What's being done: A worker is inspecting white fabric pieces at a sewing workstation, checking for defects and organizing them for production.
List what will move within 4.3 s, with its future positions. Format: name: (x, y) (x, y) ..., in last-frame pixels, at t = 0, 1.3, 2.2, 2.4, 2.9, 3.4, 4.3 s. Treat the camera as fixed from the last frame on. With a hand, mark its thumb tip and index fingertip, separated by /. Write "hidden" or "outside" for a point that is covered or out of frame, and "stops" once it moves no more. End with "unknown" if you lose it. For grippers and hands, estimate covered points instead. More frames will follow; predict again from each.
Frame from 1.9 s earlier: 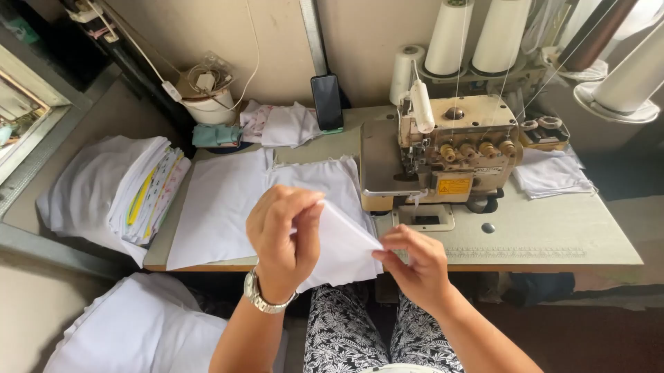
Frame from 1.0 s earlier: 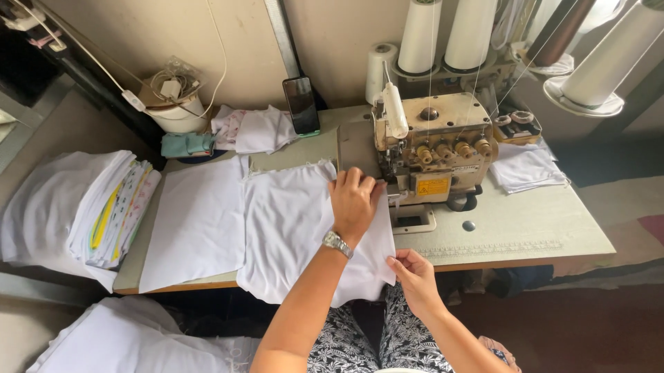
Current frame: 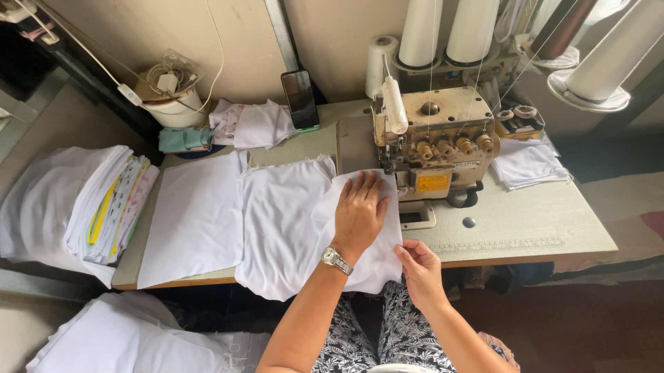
white fabric piece: (363, 233) (348, 242) (349, 236) (350, 236) (358, 233) (367, 229) (368, 228)
left hand: (387, 198)/(381, 181) (372, 313)/(361, 287) (321, 248)/(325, 246) (323, 235)/(328, 233) (347, 217)/(346, 216) (361, 195)/(362, 194) (364, 193)/(364, 191)
right hand: (397, 248)/(396, 244) (377, 297)/(366, 294) (385, 279)/(379, 276) (388, 279)/(383, 274) (389, 280)/(387, 278) (396, 273)/(394, 271) (396, 275)/(394, 273)

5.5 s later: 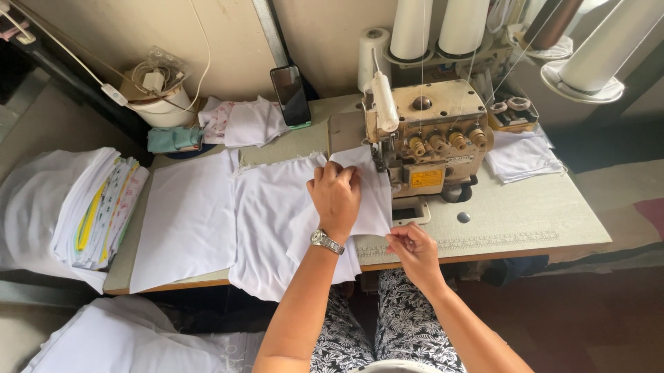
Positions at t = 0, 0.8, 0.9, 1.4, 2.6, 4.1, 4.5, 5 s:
white fabric piece: (363, 197) (360, 171) (360, 170) (356, 160) (347, 149) (369, 228) (392, 215) (393, 221)
left hand: (356, 174)/(354, 173) (361, 180)/(352, 160) (362, 178)/(352, 158) (361, 167)/(348, 150) (350, 153)/(340, 156) (355, 222)/(356, 227) (375, 226)/(371, 230) (365, 225)/(365, 228)
right hand: (389, 238)/(389, 235) (386, 208)/(387, 205) (387, 203)/(387, 201) (388, 189)/(388, 185) (387, 226)/(382, 223) (383, 205)/(382, 203) (406, 183)/(406, 180) (415, 196)/(418, 186)

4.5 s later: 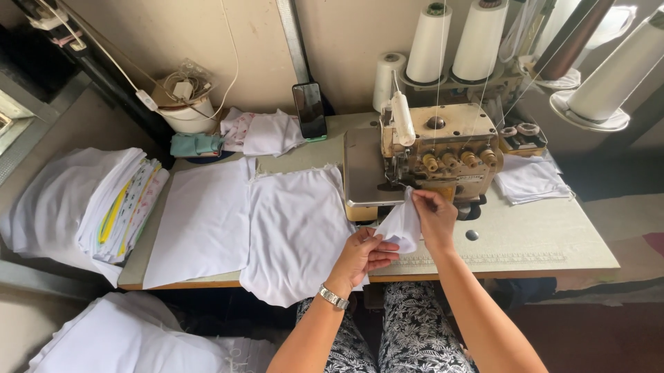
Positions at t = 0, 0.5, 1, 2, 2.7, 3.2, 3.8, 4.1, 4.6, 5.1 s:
white fabric piece: (399, 225) (400, 230) (353, 243) (347, 270) (372, 241) (370, 238) (370, 239) (370, 240) (356, 244) (357, 244)
left hand: (383, 235)/(379, 238) (374, 232)/(373, 236) (349, 214)/(352, 206) (287, 207)/(287, 182) (389, 219)/(381, 191) (386, 218)/(377, 192) (386, 216)/(377, 190) (379, 230)/(376, 204) (370, 315)/(374, 306) (346, 288)/(353, 277)
right hand: (414, 195)/(415, 193) (423, 208)/(426, 199) (375, 247)/(377, 207) (402, 189)/(401, 186) (393, 218)/(407, 200) (397, 243)/(402, 231) (398, 247)/(403, 233) (390, 284)/(381, 275) (380, 302)/(368, 296) (385, 286)/(379, 282)

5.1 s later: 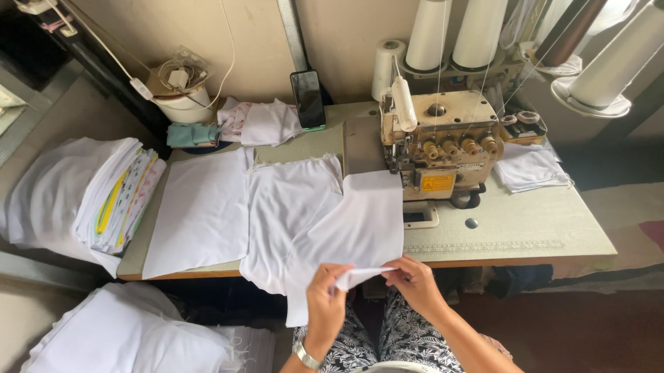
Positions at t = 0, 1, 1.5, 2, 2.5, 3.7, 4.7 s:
white fabric piece: (358, 233) (370, 224) (378, 222) (378, 221) (378, 218) (377, 186) (372, 161)
left hand: (348, 277)/(355, 266) (359, 195)/(361, 196) (375, 191)/(376, 189) (371, 190)/(375, 188) (373, 187)/(374, 187) (375, 186)/(369, 177) (376, 172)/(366, 157)
right hand: (386, 275)/(381, 270) (394, 271)/(392, 265) (402, 271)/(401, 271) (400, 271)/(399, 270) (401, 269)/(399, 268) (400, 226)/(399, 223) (398, 196)/(398, 192)

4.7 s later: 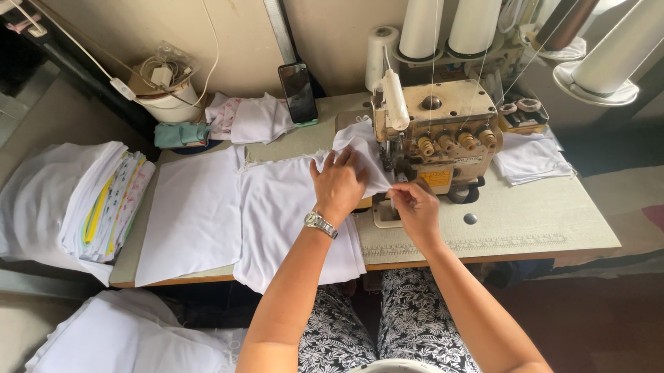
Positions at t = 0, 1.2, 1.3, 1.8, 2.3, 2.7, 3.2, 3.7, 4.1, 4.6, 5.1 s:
white fabric piece: (363, 157) (354, 146) (353, 145) (343, 167) (358, 210) (383, 206) (385, 209) (367, 203) (369, 205) (366, 211) (359, 209)
left hand: (368, 169)/(357, 154) (358, 147)/(344, 154) (358, 148)/(345, 155) (328, 151)/(328, 142) (355, 206)/(361, 208) (378, 222)/(389, 199) (382, 215)/(385, 211) (352, 187)/(361, 176) (348, 180)/(351, 182) (352, 177)/(358, 179) (368, 212)/(353, 194)
right hand: (392, 193)/(392, 189) (391, 227)/(386, 225) (391, 227)/(385, 227) (393, 227)/(387, 225) (380, 207)/(377, 184) (407, 183)/(403, 178) (403, 192)/(403, 186) (393, 200)/(393, 186) (403, 199)/(397, 190) (382, 198)/(379, 185) (380, 193)/(377, 184)

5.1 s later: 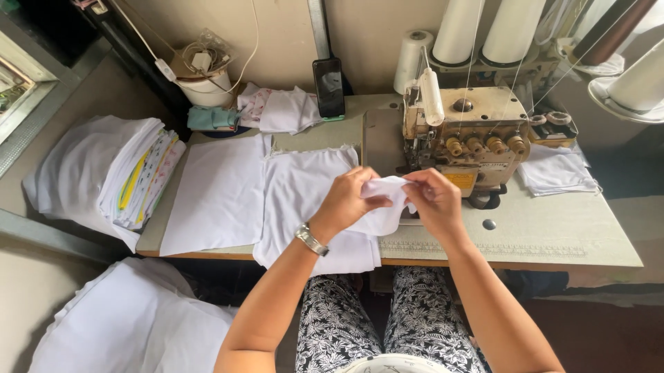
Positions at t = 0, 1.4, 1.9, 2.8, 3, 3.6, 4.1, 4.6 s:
white fabric piece: (382, 202) (327, 345) (310, 210) stops
left hand: (392, 204)/(379, 186) (202, 336)/(215, 330) (278, 183)/(269, 158) (236, 224)/(239, 219) stops
right hand: (405, 188)/(402, 179) (442, 318)/(440, 323) (325, 175)/(322, 145) (269, 227)/(262, 219) (248, 226)/(252, 217) (242, 223)/(244, 216) stops

